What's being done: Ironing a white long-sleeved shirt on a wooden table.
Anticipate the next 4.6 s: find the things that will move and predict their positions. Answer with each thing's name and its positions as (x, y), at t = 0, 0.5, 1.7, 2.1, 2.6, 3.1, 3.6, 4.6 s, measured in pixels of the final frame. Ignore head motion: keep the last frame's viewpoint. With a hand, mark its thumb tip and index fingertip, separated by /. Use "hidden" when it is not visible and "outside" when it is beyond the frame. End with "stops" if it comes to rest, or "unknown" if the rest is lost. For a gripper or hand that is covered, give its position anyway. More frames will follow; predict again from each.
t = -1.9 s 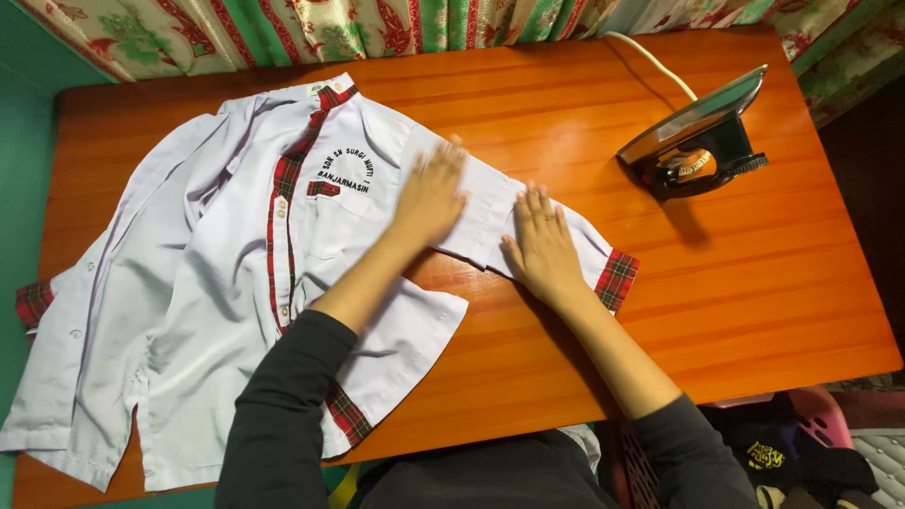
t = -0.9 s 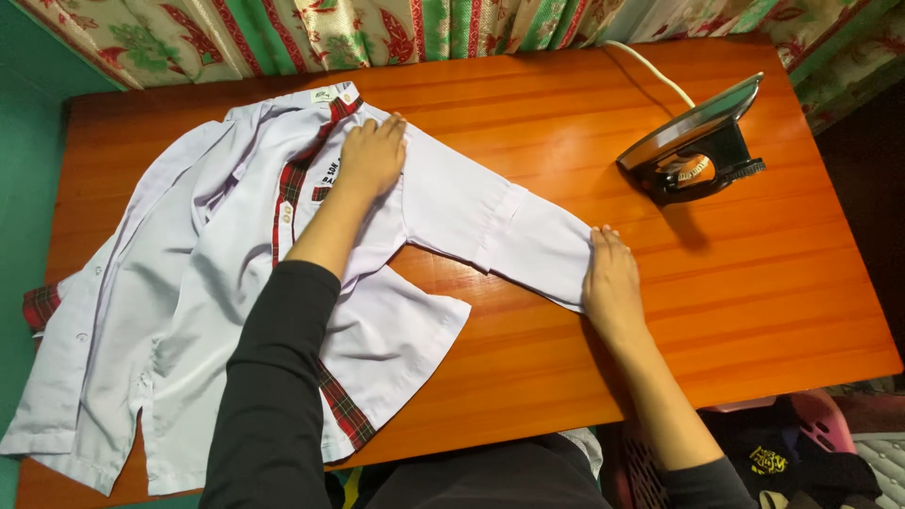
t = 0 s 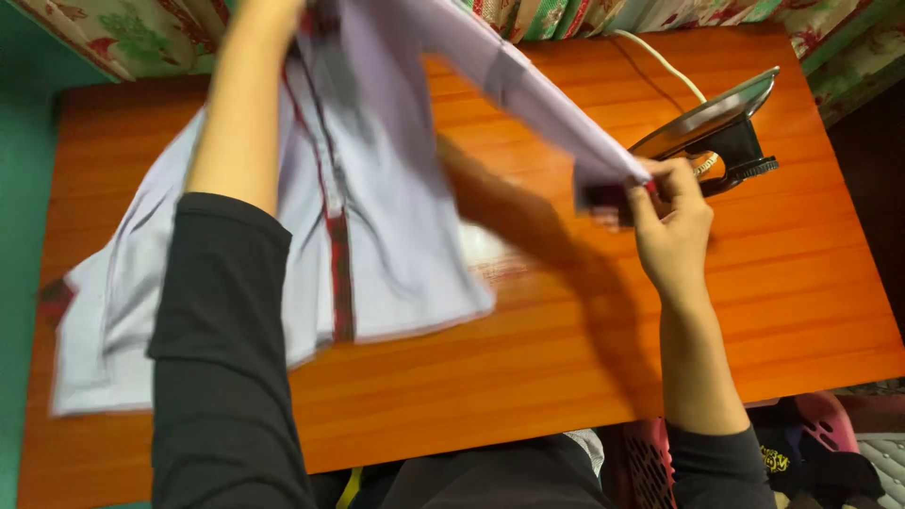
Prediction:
white long-sleeved shirt with red plaid trim: (328, 177) (437, 80) (391, 128) stops
right hand: (625, 185)/(629, 188) (651, 210)/(653, 198) (485, 266)/(497, 214) (503, 270)/(536, 214) (488, 256)/(509, 207) (509, 266)/(539, 213) (501, 260)/(516, 212) (506, 259)/(514, 219)

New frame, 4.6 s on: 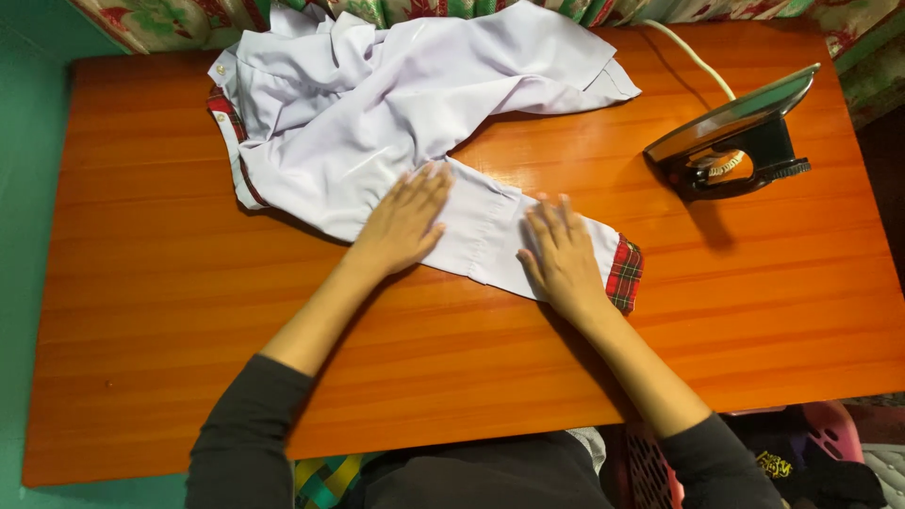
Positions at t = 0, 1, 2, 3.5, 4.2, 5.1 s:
black and chrome electric iron: (737, 141) (737, 141) (737, 141) (589, 178) (490, 257) (508, 259)
left hand: (443, 225)/(445, 175) (480, 219)/(495, 180) (440, 227)/(443, 180) (368, 225)/(358, 180) (347, 209)/(337, 170) (329, 208)/(320, 167)
right hand: (521, 252)/(532, 211) (499, 232)/(502, 191) (685, 212)/(802, 200) (623, 185)/(623, 149) (491, 239)/(518, 228) (505, 246)/(539, 231)

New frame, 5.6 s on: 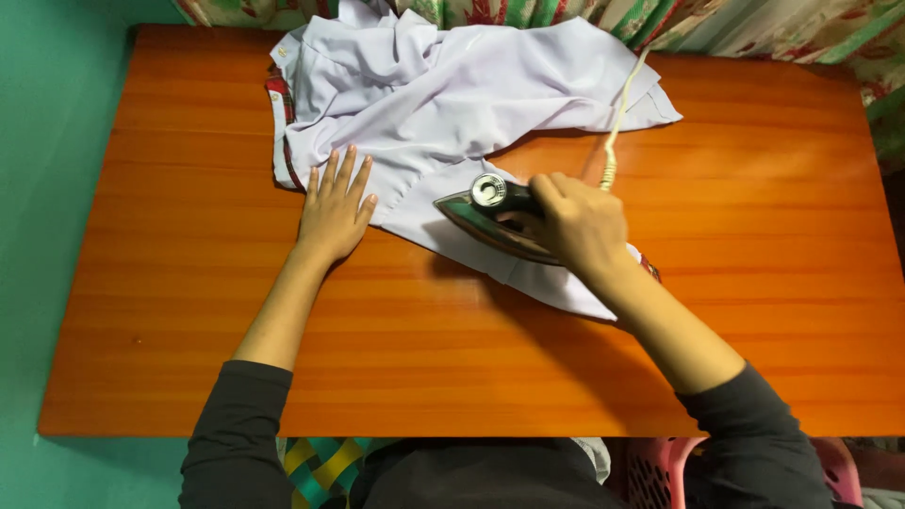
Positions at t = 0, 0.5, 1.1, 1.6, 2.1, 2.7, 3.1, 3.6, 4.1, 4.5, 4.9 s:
black and chrome electric iron: (509, 222) (463, 239) (457, 240) (444, 233) (447, 236) (478, 242) (492, 249) (524, 222) (510, 260) (529, 261) (470, 242)
right hand: (504, 212)/(544, 200) (457, 230)/(490, 216) (450, 237)/(484, 218) (436, 228)/(468, 210) (439, 237)/(472, 216) (472, 233)/(505, 220) (482, 241)/(520, 229) (512, 209)/(548, 198) (502, 255)/(536, 240) (522, 251)/(561, 240) (465, 237)/(495, 222)

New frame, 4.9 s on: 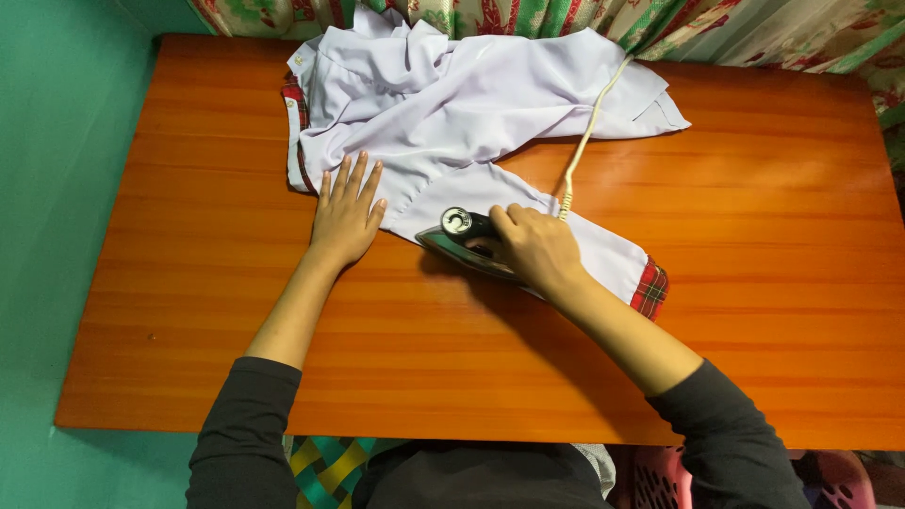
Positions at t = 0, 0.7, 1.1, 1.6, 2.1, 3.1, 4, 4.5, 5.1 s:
black and chrome electric iron: (478, 246) (542, 246) (488, 228) (505, 233) (501, 233) (550, 230) (508, 218) (549, 226) (492, 197)
right hand: (473, 241)/(503, 227) (533, 235)/(568, 221) (480, 217)/(515, 206) (497, 225)/(533, 209) (494, 224)/(530, 211) (545, 217)/(581, 208) (504, 205)/(533, 192) (543, 216)/(579, 209) (486, 186)/(511, 165)

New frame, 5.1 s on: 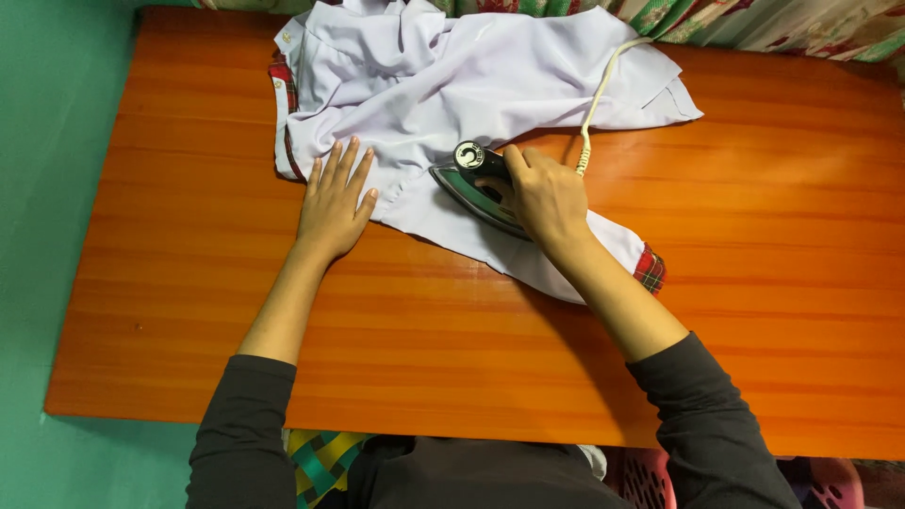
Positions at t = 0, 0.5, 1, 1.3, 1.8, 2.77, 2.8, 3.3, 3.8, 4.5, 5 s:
black and chrome electric iron: (488, 192) (548, 216) (527, 183) (525, 173) (521, 195) (581, 212) (581, 212) (562, 224) (548, 245) (545, 271) (550, 274)
left hand: (374, 191)/(370, 149) (368, 178)/(357, 137) (457, 230)/(437, 163) (455, 237)/(429, 159) (455, 238)/(429, 160) (453, 241)/(430, 161) (453, 241)/(430, 161) (450, 243)/(427, 162) (440, 237)/(426, 164) (429, 215)/(428, 165) (428, 215)/(428, 165)
right hand: (482, 180)/(509, 159) (551, 207)/(581, 195) (526, 171)/(560, 162) (522, 157)/(554, 138) (518, 182)/(554, 170) (582, 195)/(618, 185) (584, 196)/(619, 186) (560, 208)/(596, 198) (549, 233)/(576, 216) (543, 263)/(574, 248) (555, 263)/(578, 250)

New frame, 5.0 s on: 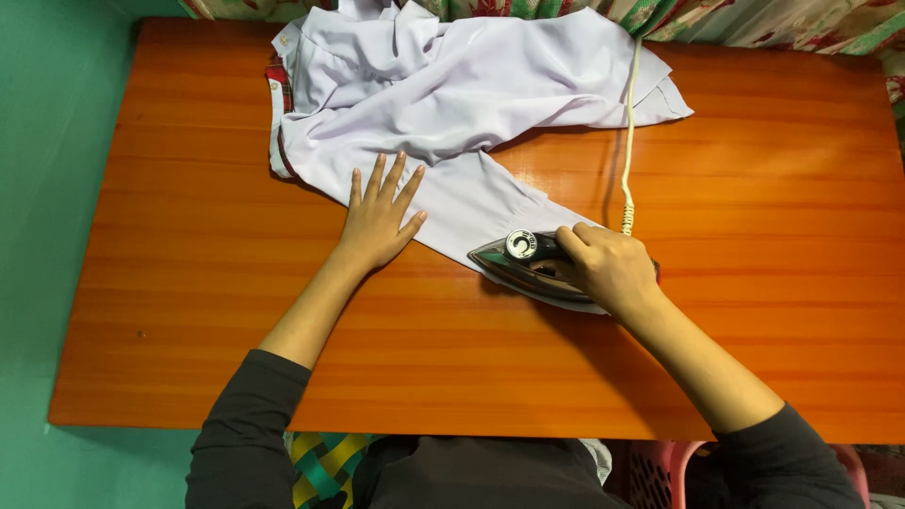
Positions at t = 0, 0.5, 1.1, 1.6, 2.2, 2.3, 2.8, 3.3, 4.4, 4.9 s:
black and chrome electric iron: (544, 270) (559, 240) (541, 256) (566, 215) (567, 216) (566, 214) (566, 239) (553, 275) (600, 292) (586, 303)
left hand: (424, 215)/(422, 166) (425, 216)/(422, 168) (425, 217)/(421, 167) (425, 216)/(422, 167) (433, 226)/(421, 166) (436, 233)/(421, 166) (436, 237)/(421, 166) stops
right hand: (549, 259)/(572, 245) (554, 225)/(593, 221) (538, 243)/(574, 233) (563, 200)/(602, 194) (563, 203)/(601, 197) (562, 198)/(601, 194) (566, 226)/(599, 214) (551, 263)/(583, 246) (604, 288)/(637, 277) (602, 296)/(620, 288)

